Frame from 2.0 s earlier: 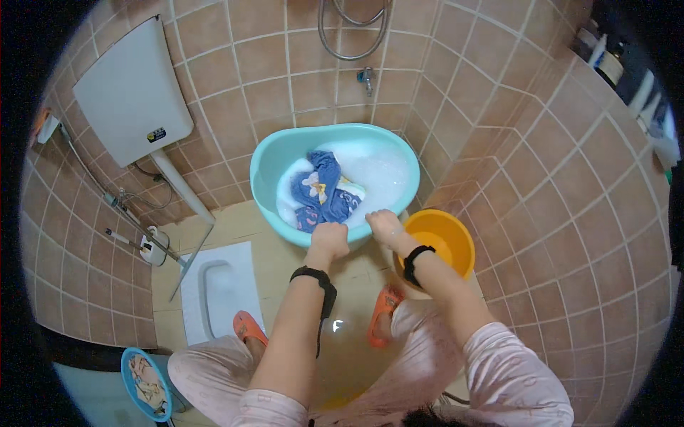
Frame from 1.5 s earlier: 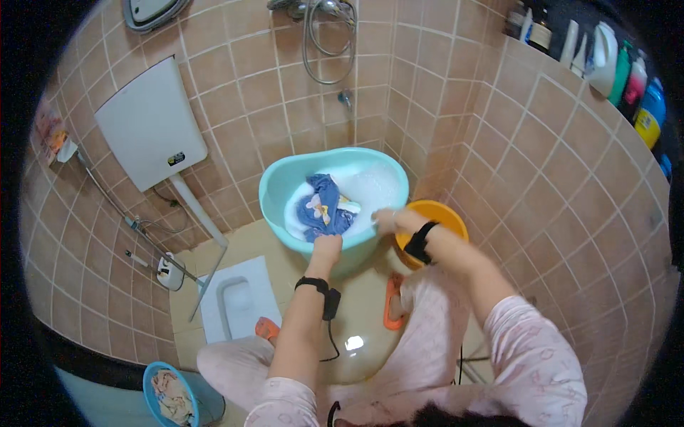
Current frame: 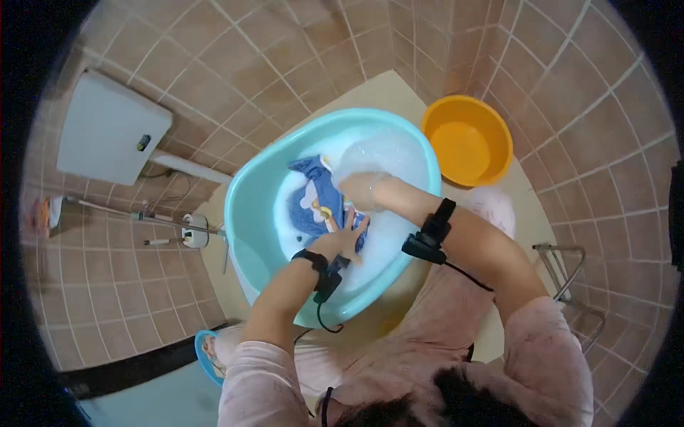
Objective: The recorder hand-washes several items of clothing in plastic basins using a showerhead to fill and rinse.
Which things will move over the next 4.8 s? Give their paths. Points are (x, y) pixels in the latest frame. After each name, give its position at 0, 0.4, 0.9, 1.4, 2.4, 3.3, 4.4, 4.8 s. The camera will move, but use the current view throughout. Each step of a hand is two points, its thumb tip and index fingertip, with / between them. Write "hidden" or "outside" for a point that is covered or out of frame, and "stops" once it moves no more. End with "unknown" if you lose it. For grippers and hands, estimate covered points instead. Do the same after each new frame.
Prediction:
blue garment with pink cartoon print: (317, 203) (315, 196) (314, 238) (286, 256) (347, 229) (338, 236) (300, 215) (290, 212)
left hand: (358, 264)/(364, 219) (345, 223)/(341, 217) (305, 234)/(302, 231) (260, 245)/(263, 227) (315, 253)/(305, 246) (326, 248)/(326, 247) (245, 224)/(250, 222) (283, 213)/(307, 212)
right hand: (363, 203)/(359, 196) (394, 183)/(385, 175) (400, 180)/(395, 177) (340, 269)/(317, 238) (395, 215)/(392, 197) (371, 256)/(349, 241) (328, 200)/(325, 194) (299, 197)/(299, 197)

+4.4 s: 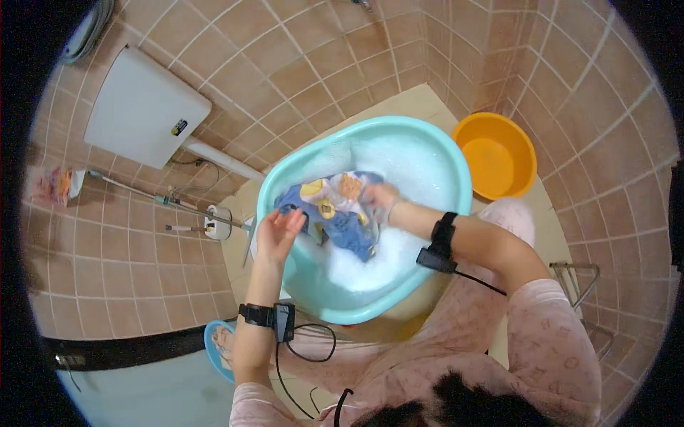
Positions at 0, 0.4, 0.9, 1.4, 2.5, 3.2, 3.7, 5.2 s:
blue garment with pink cartoon print: (335, 208) (324, 204) (305, 211) (326, 200) (320, 222) (324, 222) (340, 219) (339, 213)
left hand: (281, 212)/(286, 210) (321, 203)/(343, 205) (327, 201)/(340, 193) (311, 202)/(338, 204) (359, 232)/(360, 222) (317, 212)/(339, 208) (327, 211)/(342, 208) (329, 210)/(344, 219)
right hand: (364, 194)/(360, 189) (340, 188)/(340, 188) (318, 215)/(321, 207) (356, 166)/(351, 164) (333, 207)/(343, 193) (321, 254)/(324, 247) (312, 256)/(323, 251) (345, 177)/(344, 170)

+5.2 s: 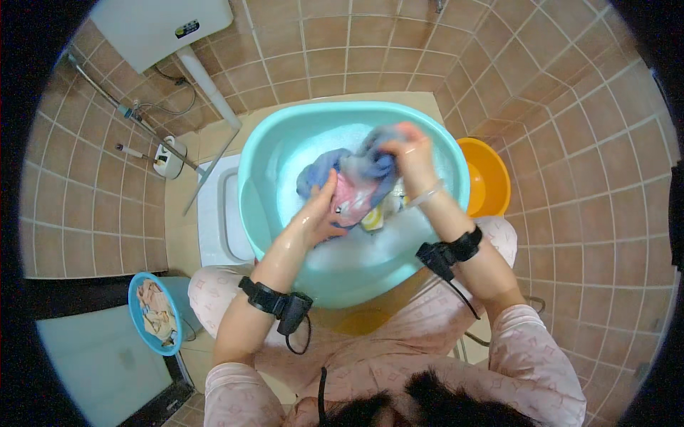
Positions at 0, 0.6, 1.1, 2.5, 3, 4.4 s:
blue garment with pink cartoon print: (351, 181) (305, 194) (326, 195) (322, 178) (310, 180) (336, 184)
left hand: (338, 175)/(340, 190) (299, 203)/(314, 194) (336, 185)/(342, 182) (349, 172)/(356, 170) (339, 183)/(348, 179) (319, 149)/(363, 158)
right hand: (385, 145)/(385, 138) (307, 203)/(314, 204) (338, 148)/(340, 154) (354, 161)/(359, 164) (327, 189)/(336, 193) (354, 194)/(354, 184)

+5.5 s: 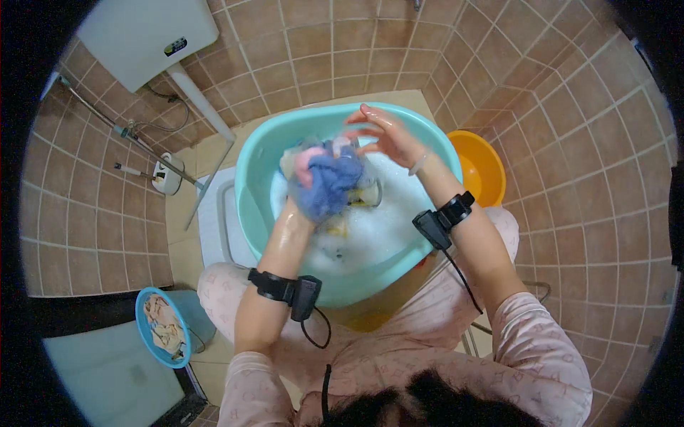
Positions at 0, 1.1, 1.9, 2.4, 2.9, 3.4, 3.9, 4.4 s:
blue garment with pink cartoon print: (326, 179) (299, 165) (323, 166) (333, 188) (346, 194) (338, 188) (336, 192) (349, 184)
left hand: (315, 152)/(332, 144) (303, 162)/(329, 158) (329, 164)/(334, 159) (369, 225)/(356, 201) (298, 169)/(351, 167) (343, 166)/(348, 169) (344, 187)/(342, 188) (339, 204)/(314, 165)
right hand: (367, 108)/(348, 115) (307, 202)/(314, 187) (348, 143)/(343, 164) (348, 182)/(339, 201) (362, 182)/(355, 194) (333, 227)/(336, 224) (340, 228)/(343, 221) (365, 139)/(361, 145)

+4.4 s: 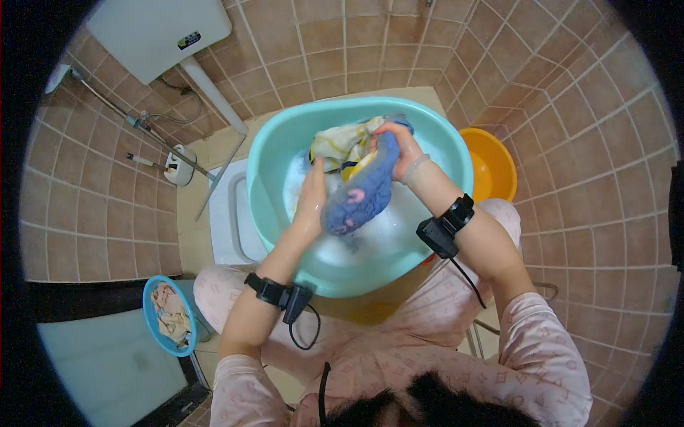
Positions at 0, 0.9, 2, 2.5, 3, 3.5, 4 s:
blue garment with pink cartoon print: (359, 176) (354, 166) (359, 154) (361, 189) (363, 195) (388, 164) (412, 160)
cream and blue garment with yellow print: (347, 240) (347, 240) (347, 240) (347, 240) (347, 240) (345, 226) (316, 188)
left hand: (349, 195)/(325, 156) (319, 161)/(325, 133) (342, 165)/(363, 170) (333, 145)/(356, 140) (347, 196)/(339, 199) (361, 217)/(342, 215) (343, 221)/(329, 211)
right hand: (375, 132)/(371, 137) (354, 151)/(336, 151) (352, 154)/(350, 153) (374, 242)/(362, 228) (395, 224)/(395, 215) (395, 169)/(385, 152) (356, 195)/(355, 181)

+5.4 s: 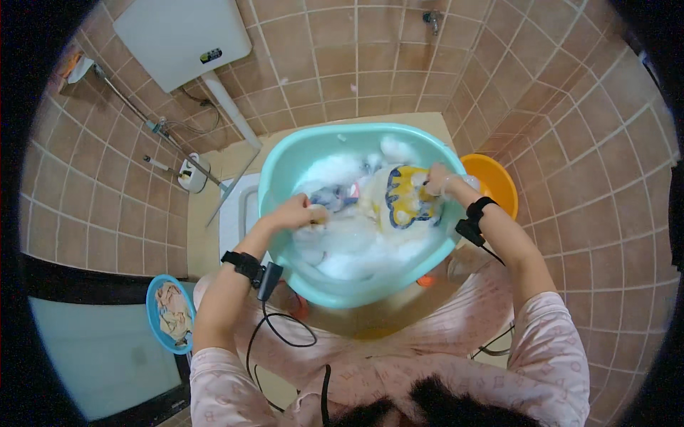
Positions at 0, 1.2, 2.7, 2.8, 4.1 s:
cream and blue garment with yellow print: (379, 201) (346, 179) (316, 216) (315, 214) (330, 233)
left hand: (316, 213)/(308, 202) (292, 143)/(301, 147) (347, 209)/(349, 198) (349, 212)/(346, 198) (356, 201)/(365, 197)
right hand: (423, 190)/(432, 174) (373, 226)/(375, 181) (365, 191)/(369, 191) (368, 189)/(371, 189) (383, 179)/(391, 184)

